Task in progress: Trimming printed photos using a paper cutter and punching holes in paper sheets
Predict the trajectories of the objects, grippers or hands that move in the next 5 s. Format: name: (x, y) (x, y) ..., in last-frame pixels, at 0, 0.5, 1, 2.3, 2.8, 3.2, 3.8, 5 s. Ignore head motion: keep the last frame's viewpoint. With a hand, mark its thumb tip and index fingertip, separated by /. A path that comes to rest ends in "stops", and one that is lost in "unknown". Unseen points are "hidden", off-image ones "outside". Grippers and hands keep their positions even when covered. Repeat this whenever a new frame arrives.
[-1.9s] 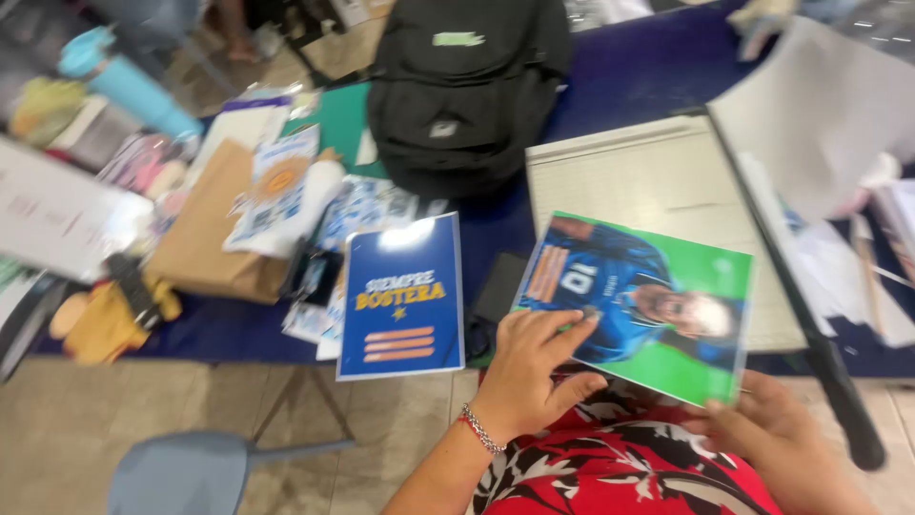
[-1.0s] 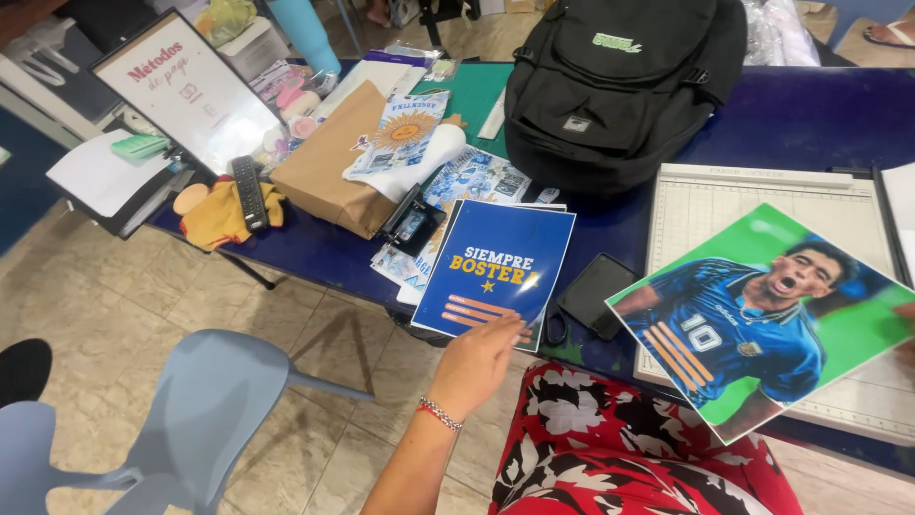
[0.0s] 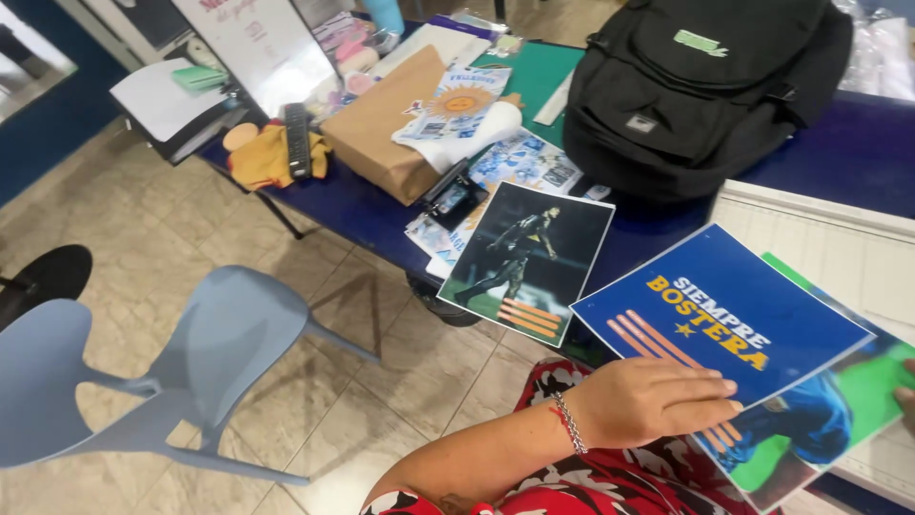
green photo of footballer in number 10 jersey: (770, 360) (751, 367) (751, 367) (751, 367) (751, 367) (751, 367) (868, 415) outside
blue Siempre Bostera print: (719, 326) (750, 334) (677, 231) (627, 169) (522, 240) (524, 250) stops
dark photo of footballer on a pitch: (526, 262) (526, 262) (512, 254) hidden hidden hidden (636, 228) (636, 228)
photo of smiling man in blue sweater: hidden hidden hidden (503, 250) (194, 309) (549, 250) (770, 370) (879, 328)
left hand: (712, 408)/(737, 408) (650, 385)/(644, 316) (560, 341)/(551, 315) (534, 328)/(541, 310) (231, 350)/(181, 395) (523, 382)/(532, 376) (701, 338)/(675, 316) (731, 318)/(723, 290)

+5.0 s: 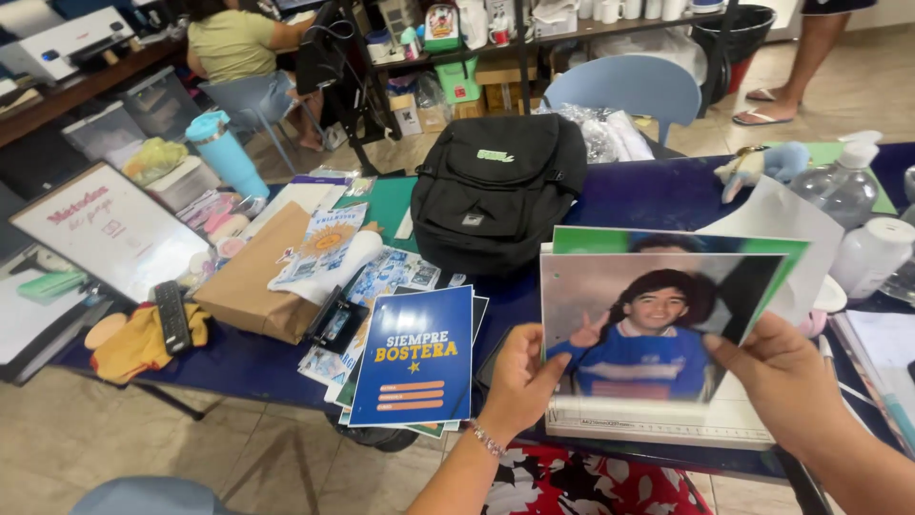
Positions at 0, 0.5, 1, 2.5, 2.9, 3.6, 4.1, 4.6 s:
green photo of footballer in number 10 jersey: (679, 246) hidden hidden (702, 327) (689, 330) (709, 314) (693, 327) (658, 334)
photo of smiling man in blue sweater: (655, 329) (656, 320) (655, 310) hidden hidden hidden hidden hidden
left hand: (567, 358)/(555, 337) (563, 330)/(569, 312) (562, 323)/(571, 319) (590, 334)/(597, 325) (590, 333)/(595, 325) (588, 325)/(599, 330) (593, 335)/(611, 320) (572, 329)/(586, 333)
right hand: (709, 342)/(700, 320) (696, 331)/(699, 315) (704, 322)/(721, 311) (725, 347)/(735, 329) (715, 346)/(723, 360) (730, 339)/(737, 331) (724, 333)/(732, 328) (757, 381)/(742, 358)

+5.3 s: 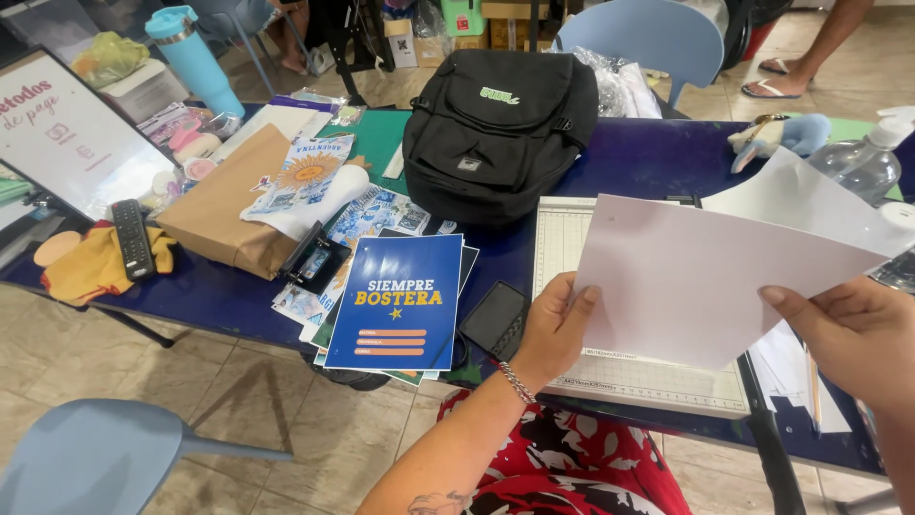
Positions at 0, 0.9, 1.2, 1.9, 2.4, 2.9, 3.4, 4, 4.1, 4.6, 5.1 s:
photo of smiling man in blue sweater: (708, 283) (671, 302) (670, 305) (634, 322) (624, 329) stops
orange pen with white cap: (814, 386) (814, 386) (814, 386) (814, 386) (814, 386) (829, 356) (725, 288) (618, 218) stops
left hand: (593, 292)/(603, 286) (570, 348)/(553, 297) (568, 345)/(560, 301) (592, 391)/(626, 349) (598, 385)/(634, 356) (608, 385)/(632, 356) (619, 391)/(626, 354) (616, 382)/(622, 358) stops
right hand: (775, 288)/(789, 297) (728, 289)/(726, 276) (723, 292)/(719, 279) (673, 295)/(693, 298) (779, 278)/(778, 280) (842, 415)/(855, 375) (582, 262)/(582, 254) (571, 250)/(573, 251) stops

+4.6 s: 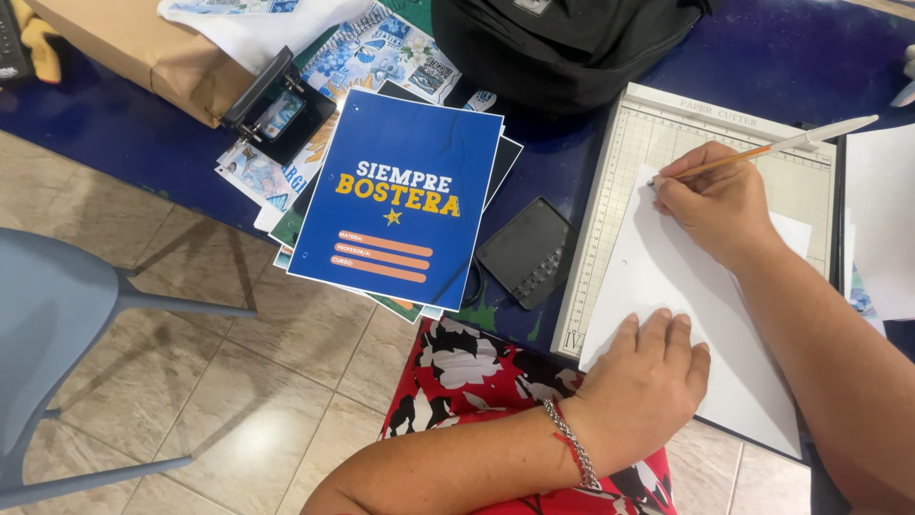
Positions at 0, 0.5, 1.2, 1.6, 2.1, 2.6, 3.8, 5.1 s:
orange pen with white cap: (758, 152) (759, 151) (723, 221) (725, 224) (724, 224) (694, 278) (678, 286) outside
left hand: (682, 370)/(695, 349) (679, 370)/(694, 347) (682, 371)/(693, 341) (687, 377)/(693, 342) (690, 380)/(695, 340) (674, 381)/(688, 357) (666, 382)/(688, 357) (783, 381)/(756, 229)
right hand: (663, 180)/(666, 180) (660, 179)/(667, 179) (644, 263)/(643, 259) (640, 262)/(640, 260) (640, 259)/(642, 257) (619, 333)/(616, 331) (613, 348)/(608, 345) outside

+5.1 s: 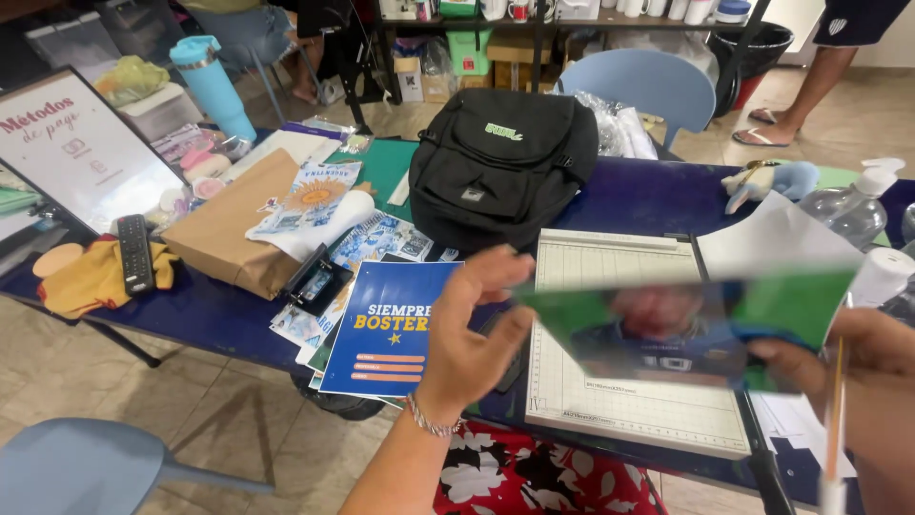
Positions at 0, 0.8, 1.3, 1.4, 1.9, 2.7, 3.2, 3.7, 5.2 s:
green photo of footballer in number 10 jersey: (686, 326) (693, 320) (667, 317) (658, 331) (570, 313) (593, 341) (600, 346) (594, 347) (586, 354)
orange pen with white cap: (835, 422) (854, 395) (775, 491) outside (795, 416) stops
black handheld hole punch: hidden outside outside outside (914, 426) (702, 492) (692, 495) (688, 490) (675, 501)
left hand: (542, 327)/(535, 275) (593, 311)/(571, 278) (643, 419)/(627, 359) (606, 398)/(612, 361) (523, 359)/(515, 323) (522, 377)/(524, 340) (527, 382)/(528, 345) (523, 383)/(523, 346) (514, 384)/(519, 349)
right hand: (761, 350)/(782, 322) (769, 320)/(767, 305) (750, 404)/(691, 342) (803, 384)/(754, 361) (880, 430)/outside (729, 507)/(695, 460) (716, 509)/(690, 465) (714, 504)/(688, 460) outside/(690, 460)

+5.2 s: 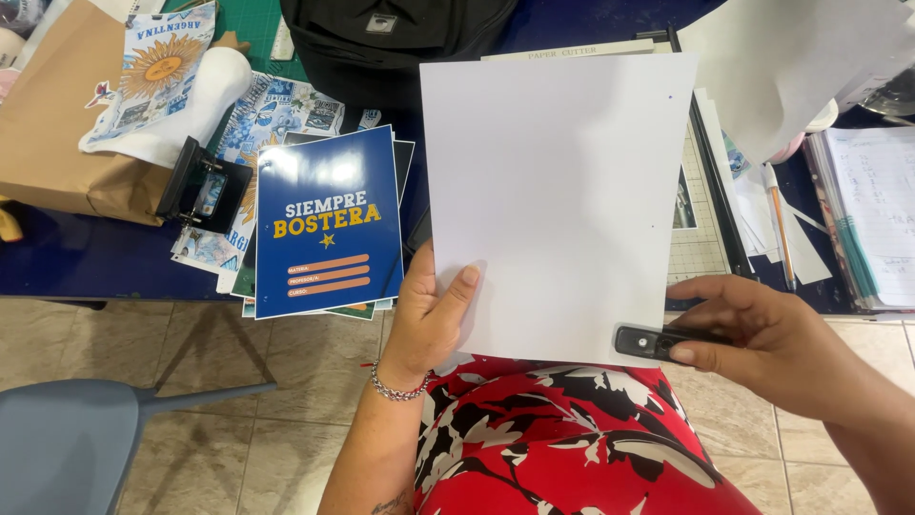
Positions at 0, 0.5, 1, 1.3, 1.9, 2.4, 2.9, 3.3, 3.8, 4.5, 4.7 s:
green photo of footballer in number 10 jersey: (555, 215) (533, 225) (536, 222) (545, 218) (550, 221) (537, 216) (540, 208) (533, 196) (570, 219) (564, 229) (570, 227)
black handheld hole punch: (658, 343) (577, 329) (555, 318) (564, 315) (568, 316) (572, 311) (575, 321) (578, 333) (578, 341) stops
left hand: (471, 270)/(471, 225) (581, 349)/(596, 304) (562, 313)/(578, 295) (572, 312)/(589, 303) (570, 326)/(577, 285) (502, 264)/(522, 272) (513, 263)/(536, 263) (520, 275)/(546, 264) (535, 280)/(561, 268) (533, 285)/(560, 269) (536, 288)/(564, 287)
right hand: (685, 357)/(672, 299) (598, 342)/(618, 314) (586, 345)/(586, 368) (589, 338)/(596, 377) (590, 332)/(602, 371) (591, 334)/(590, 362) (597, 343)/(582, 311) (578, 359)/(573, 336) (589, 361)/(589, 360) stops

